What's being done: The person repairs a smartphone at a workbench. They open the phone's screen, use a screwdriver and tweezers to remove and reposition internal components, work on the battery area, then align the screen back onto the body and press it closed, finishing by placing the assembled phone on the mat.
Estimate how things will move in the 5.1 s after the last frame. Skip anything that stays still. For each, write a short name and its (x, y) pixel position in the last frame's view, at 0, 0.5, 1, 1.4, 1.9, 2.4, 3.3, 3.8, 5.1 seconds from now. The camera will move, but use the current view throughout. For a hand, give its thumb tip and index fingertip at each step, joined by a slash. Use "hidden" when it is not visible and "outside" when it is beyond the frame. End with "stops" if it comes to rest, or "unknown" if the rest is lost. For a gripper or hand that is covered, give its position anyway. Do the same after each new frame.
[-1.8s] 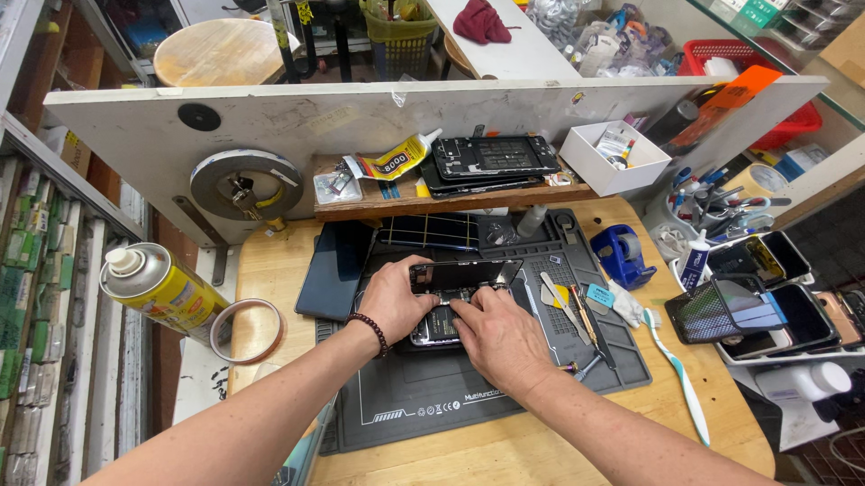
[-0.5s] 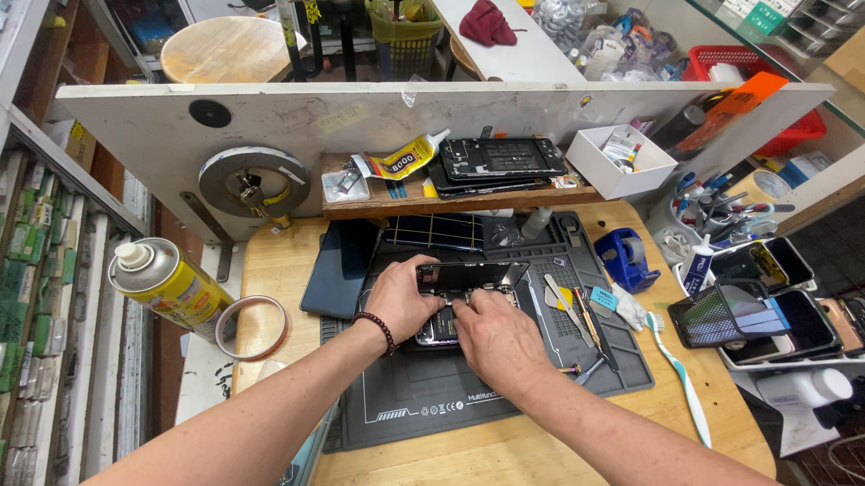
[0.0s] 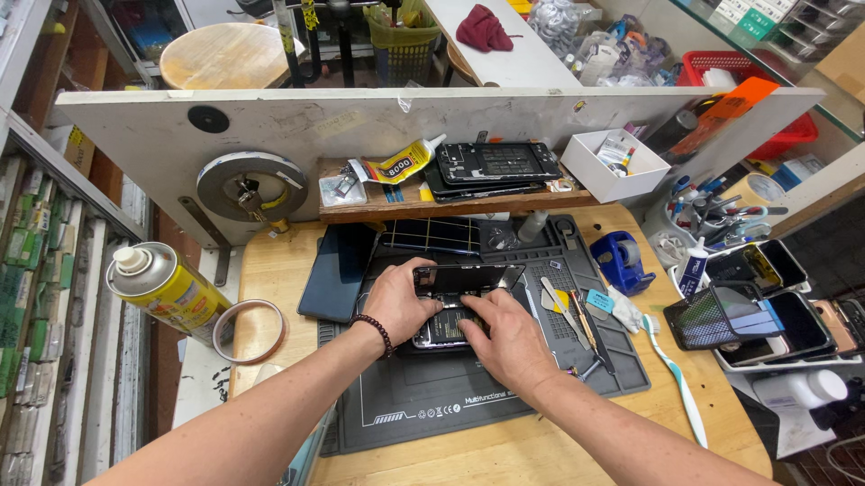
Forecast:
left hand: (439, 308)/(432, 269) (440, 307)/(433, 268) (442, 308)/(434, 269) (438, 304)/(434, 269) (441, 303)/(436, 272) (447, 265)/(441, 278) (445, 263)/(441, 283) (446, 251)/(443, 273) (445, 253)/(445, 268)
right hand: (463, 325)/(465, 301) (460, 328)/(458, 308) (460, 329)/(457, 308) (456, 326)/(460, 322) (462, 325)/(461, 307) (579, 282)/(586, 281) (578, 242)/(580, 239) (483, 302)/(488, 299) (458, 327)/(456, 301)

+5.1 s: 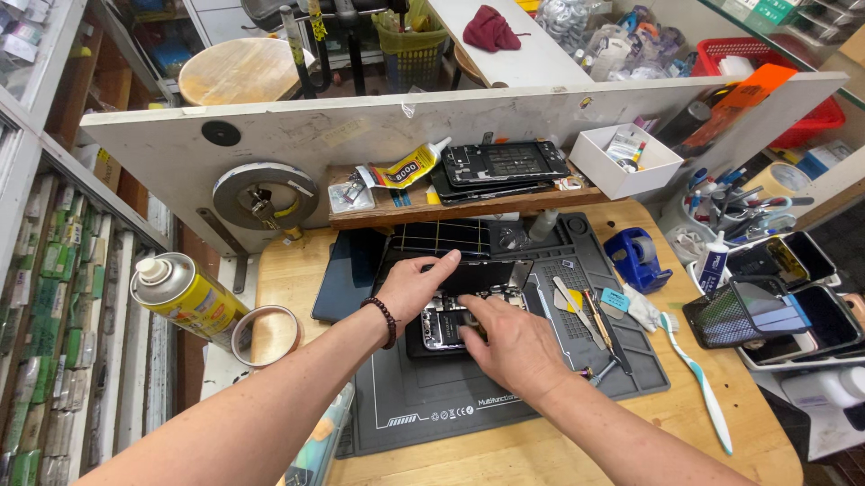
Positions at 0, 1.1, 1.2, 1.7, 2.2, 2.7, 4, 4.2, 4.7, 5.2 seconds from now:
right hand: (470, 329)/(468, 303) (468, 311)/(471, 306) (467, 310)/(473, 306) (461, 308)/(470, 304) (459, 310)/(463, 303) (453, 331)/(458, 310) (457, 331)/(465, 309) (457, 331)/(465, 309) (456, 330)/(463, 305) (589, 303)/(592, 300)

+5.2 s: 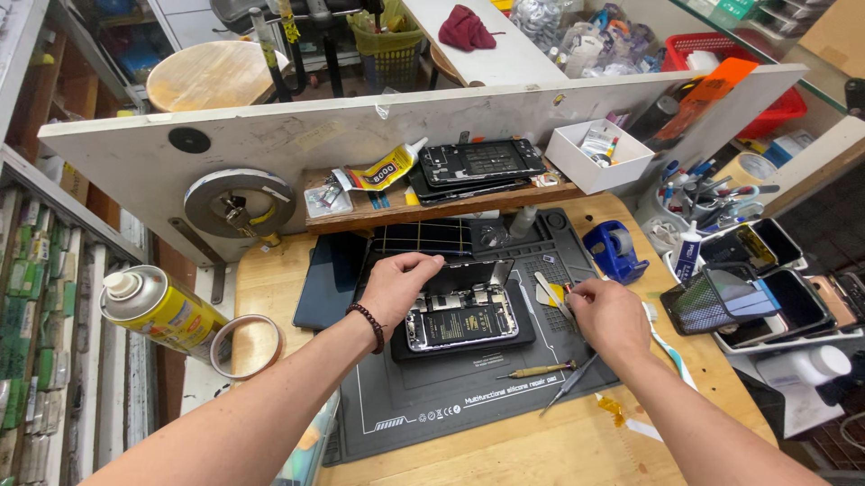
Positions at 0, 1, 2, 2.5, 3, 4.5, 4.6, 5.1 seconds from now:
gold screwdriver with purple cap: (542, 370) (581, 303) (583, 289) (547, 324) stops
brass screwdriver with copper cap: (581, 315) (581, 315) (581, 315) (581, 315) (578, 291) (596, 273) (604, 269) (620, 238)
right hand: (571, 296)/(575, 293) (571, 304)/(574, 302) (577, 269)/(577, 280) (576, 297)/(581, 295) (573, 307)/(578, 296) (587, 278)/(597, 267) (591, 280)/(601, 270) (602, 243)/(607, 238)

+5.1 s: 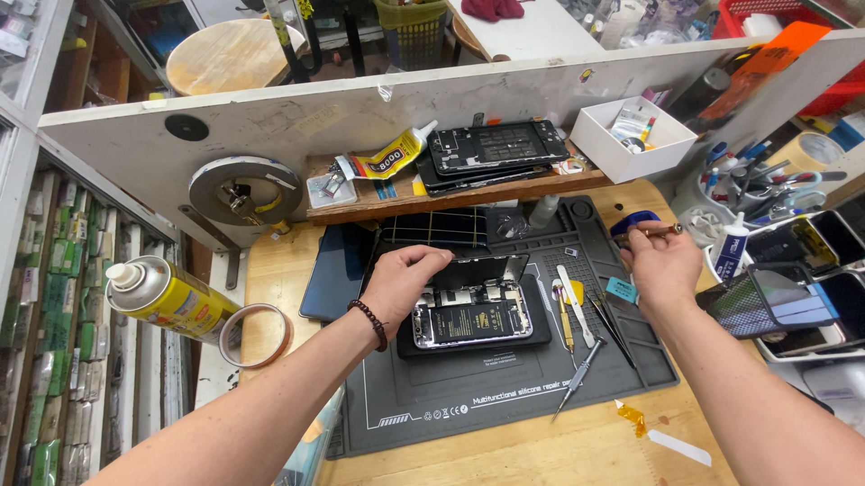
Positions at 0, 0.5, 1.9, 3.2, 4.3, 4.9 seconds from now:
brass screwdriver with copper cap: (651, 231) (646, 229) (491, 218) stops
right hand: (632, 233)/(638, 228) (628, 231)/(631, 226) (486, 206)/(528, 178) stops

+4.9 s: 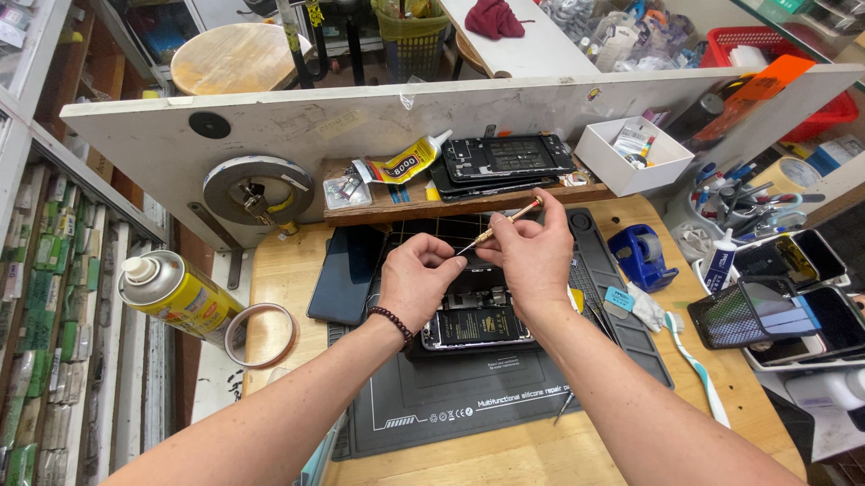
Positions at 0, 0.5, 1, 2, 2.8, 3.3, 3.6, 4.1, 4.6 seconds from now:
brass screwdriver with copper cap: (501, 224) (540, 244) (508, 274) (497, 277) (483, 280) hidden hidden hidden (559, 290)
left hand: (461, 262)/(451, 258) (458, 269)/(455, 257) (457, 302)/(453, 249) (456, 303)/(450, 254) (455, 301)/(451, 253) (455, 303)/(453, 250) (453, 304)/(451, 253) (455, 304)/(453, 253) (462, 290)/(453, 257)
right hand: (495, 215)/(531, 189) (533, 236)/(577, 202) (495, 282)/(513, 246) (486, 285)/(501, 247) (472, 293)/(481, 253) (477, 284)/(471, 253) (481, 281)/(473, 249) (475, 282)/(470, 255) (543, 269)/(563, 236)

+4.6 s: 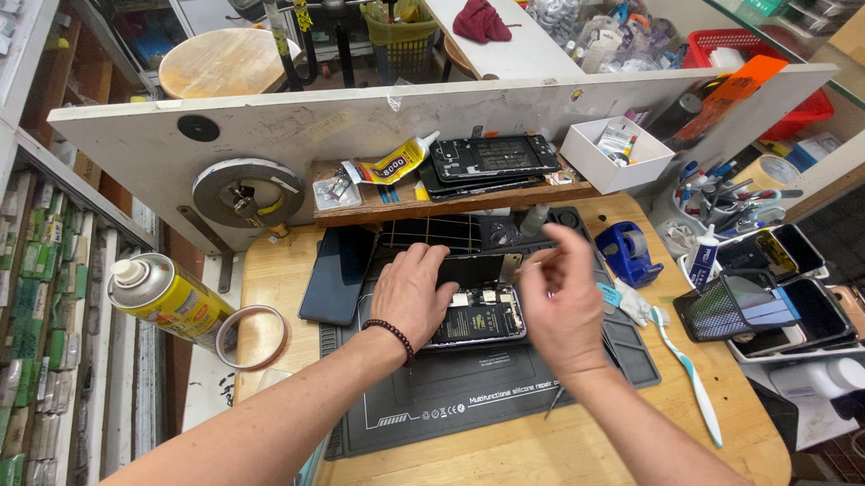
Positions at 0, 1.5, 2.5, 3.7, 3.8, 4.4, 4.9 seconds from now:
brass screwdriver with copper cap: (547, 286) (544, 218) (487, 227) stops
left hand: (453, 288)/(444, 256) (449, 259)/(442, 251) stops
right hand: (531, 266)/(551, 233) (551, 213)/(585, 188) (488, 221)/(516, 187) stops

